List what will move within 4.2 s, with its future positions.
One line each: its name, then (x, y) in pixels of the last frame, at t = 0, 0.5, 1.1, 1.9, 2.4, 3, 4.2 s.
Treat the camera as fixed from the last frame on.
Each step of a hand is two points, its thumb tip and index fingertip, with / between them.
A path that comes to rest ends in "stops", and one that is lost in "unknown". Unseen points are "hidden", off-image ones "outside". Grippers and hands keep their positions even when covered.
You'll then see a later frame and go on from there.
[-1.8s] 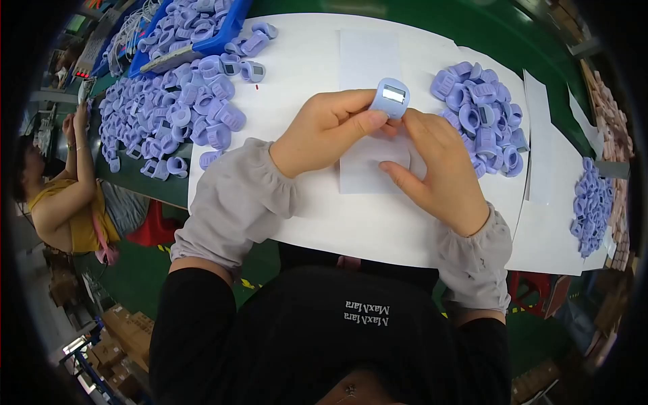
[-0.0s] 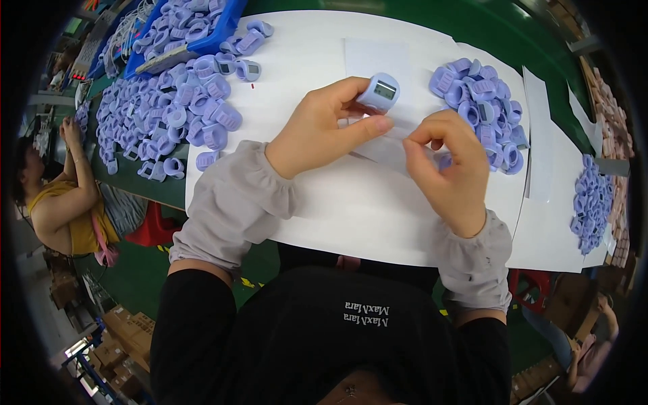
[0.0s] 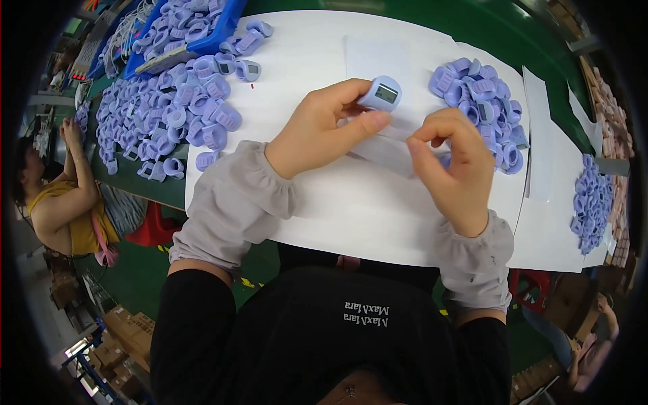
lavender finger counter: (383, 94) (402, 121) (401, 123) (404, 131) (503, 104) hidden hidden
lavender finger counter: (248, 70) (248, 70) (248, 70) (248, 70) (248, 70) (247, 85) (409, 125)
sheet of clear screen films: (379, 113) (382, 97) stops
left hand: (380, 120)/(383, 95) (394, 142)/(403, 122) (394, 144)/(402, 122) (392, 152)/(402, 129) (239, 66)/(239, 51) (251, 90)/(242, 79) (399, 135)/(410, 136)
right hand: (412, 146)/(417, 142) (409, 139)/(419, 130) (412, 141)/(416, 132) (410, 138)/(408, 107) (493, 100)/(503, 91) (423, 128)/(422, 112) (425, 125)/(407, 89)

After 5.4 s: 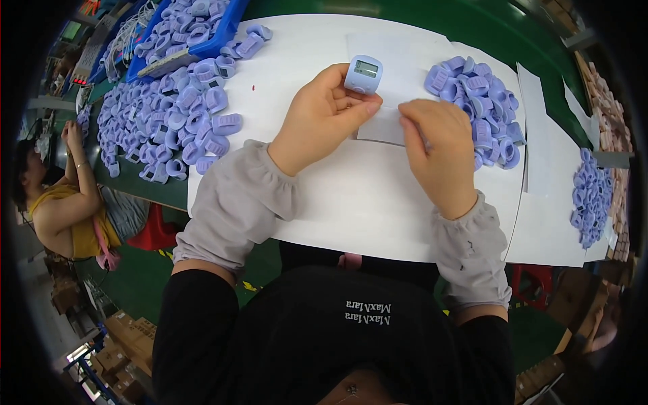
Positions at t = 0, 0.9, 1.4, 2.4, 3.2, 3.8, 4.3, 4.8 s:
lavender finger counter: (363, 75) (388, 98) (400, 117) (403, 122) hidden hidden hidden hidden
lavender finger counter: (250, 46) (250, 46) (250, 46) (250, 46) (262, 47) (414, 113) (385, 95) (375, 78)
sheet of clear screen films: (385, 101) (369, 102) (370, 94) (370, 94) (370, 94) (370, 94) (370, 94) (374, 116)
left hand: (375, 107)/(369, 78) (378, 116)/(386, 95) (388, 136)/(397, 114) (390, 141)/(402, 116) (273, 48)/(266, 41) (381, 105)/(394, 97) (378, 113)/(390, 99) (366, 92)/(377, 80)
right hand: (407, 123)/(403, 108) (416, 135)/(420, 129) (409, 134)/(415, 129) (413, 126)/(414, 104) (488, 99)/(505, 73) (402, 132)/(413, 94) (433, 127)/(439, 81) (395, 142)/(403, 109)

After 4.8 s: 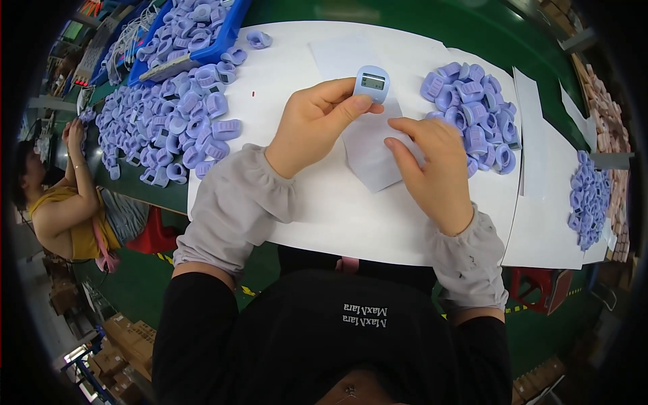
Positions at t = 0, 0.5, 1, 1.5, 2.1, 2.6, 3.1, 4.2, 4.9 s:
lavender finger counter: (372, 85) (353, 75) (370, 94) (363, 95) (371, 104) (402, 120) (403, 118) (405, 117) (404, 125)
sheet of clear screen films: (371, 122) (363, 129) (381, 115) (366, 128) (363, 136) (358, 93) stops
left hand: (363, 99)/(374, 87) (371, 110)/(359, 76) (375, 123)/(365, 91) (373, 120)/(364, 96) (375, 123)/(368, 99) (386, 139)/(391, 116) (386, 138)/(392, 117) unknown
right hand: (391, 148)/(399, 115) (385, 140)/(384, 107) (404, 124)/(399, 108) (403, 132)/(398, 118) (398, 137)/(400, 130) (409, 140)/(417, 133) (408, 139)/(414, 128) (408, 137)/(416, 130) (405, 133)/(407, 101)

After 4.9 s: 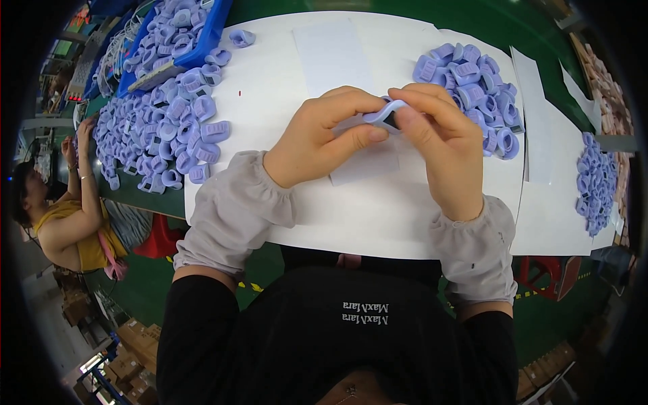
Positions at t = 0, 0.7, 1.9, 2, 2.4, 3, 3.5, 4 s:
lavender finger counter: (388, 114) (491, 67) hidden hidden hidden hidden hidden hidden
lavender finger counter: (242, 38) (257, 44) (370, 83) (364, 75) (353, 70) (349, 68) (379, 98) (388, 112)
sheet of clear screen films: (342, 83) (342, 83) (342, 83) (342, 83) (352, 116) (368, 110) (358, 104) (361, 121)
left hand: (380, 139)/(386, 113) (258, 54)/(257, 35) (364, 105)/(380, 96) (361, 99)/(375, 89) (356, 88)/(366, 69) (364, 97)/(364, 72) (371, 116)/(377, 97) (383, 132)/(391, 114)
right hand: (395, 122)/(395, 89) (477, 86)/(488, 67) (400, 138)/(390, 106) (384, 150)/(371, 121) (382, 142)/(373, 122) (403, 118)/(399, 107) (406, 129)/(412, 120) (401, 129)/(409, 121)

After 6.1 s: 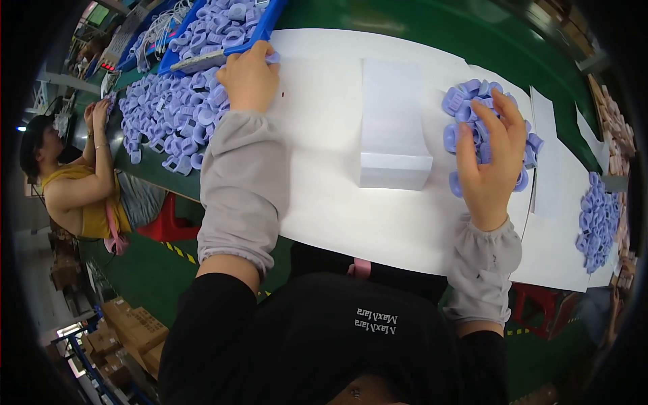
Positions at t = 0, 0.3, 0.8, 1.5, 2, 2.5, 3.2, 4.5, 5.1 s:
lavender finger counter: (271, 57) (415, 120) (396, 86) (408, 93) (392, 78) (400, 85) (424, 126) (422, 130) hidden
sheet of clear screen films: (393, 124) (393, 124) (393, 124) (393, 124) (411, 122) (413, 132) (398, 124) stops
left hand: (273, 66)/(269, 53) (413, 132)/(407, 99) (398, 98)/(406, 96) (399, 108)/(410, 97) (401, 111)/(399, 84) (406, 121)/(403, 89) (412, 144)/(422, 126) (410, 149)/(424, 125) (250, 80)/(251, 69)
right hand: (466, 128)/(475, 104) (419, 144)/(424, 111) (397, 257)/(397, 235) (426, 194)/(425, 176) (423, 143)/(425, 127) (425, 136)/(426, 128) (432, 142)/(436, 136) (429, 138)/(430, 110) (508, 117)/(521, 99)

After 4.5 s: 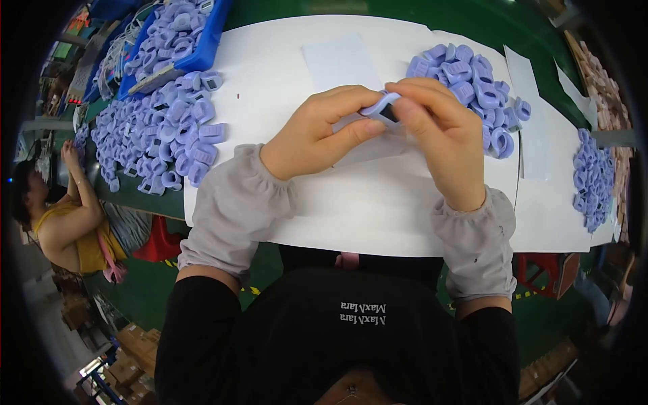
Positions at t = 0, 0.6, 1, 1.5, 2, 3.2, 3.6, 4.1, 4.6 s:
lavender finger counter: hidden hidden (388, 92) (380, 98) (364, 73) (350, 72) (354, 72) (351, 71) (386, 105)
sheet of clear screen films: (346, 83) (346, 83) (346, 83) (346, 83) (346, 83) (358, 112) (356, 124) (352, 125) (354, 104)
left hand: (377, 131)/(390, 102) (210, 86)/(209, 74) (384, 104)/(395, 90) (372, 115)/(391, 102) (361, 90)/(373, 82) (365, 105)/(356, 83) (368, 106)/(358, 86) (368, 105)/(357, 80) (380, 125)/(384, 104)
right hand: (397, 116)/(394, 86) (484, 82)/(497, 60) (398, 115)/(397, 75) (390, 131)/(390, 83) (392, 139)/(399, 99) (399, 111)/(393, 102) (392, 115)/(389, 106) (391, 121)/(389, 109) (405, 123)/(408, 117)

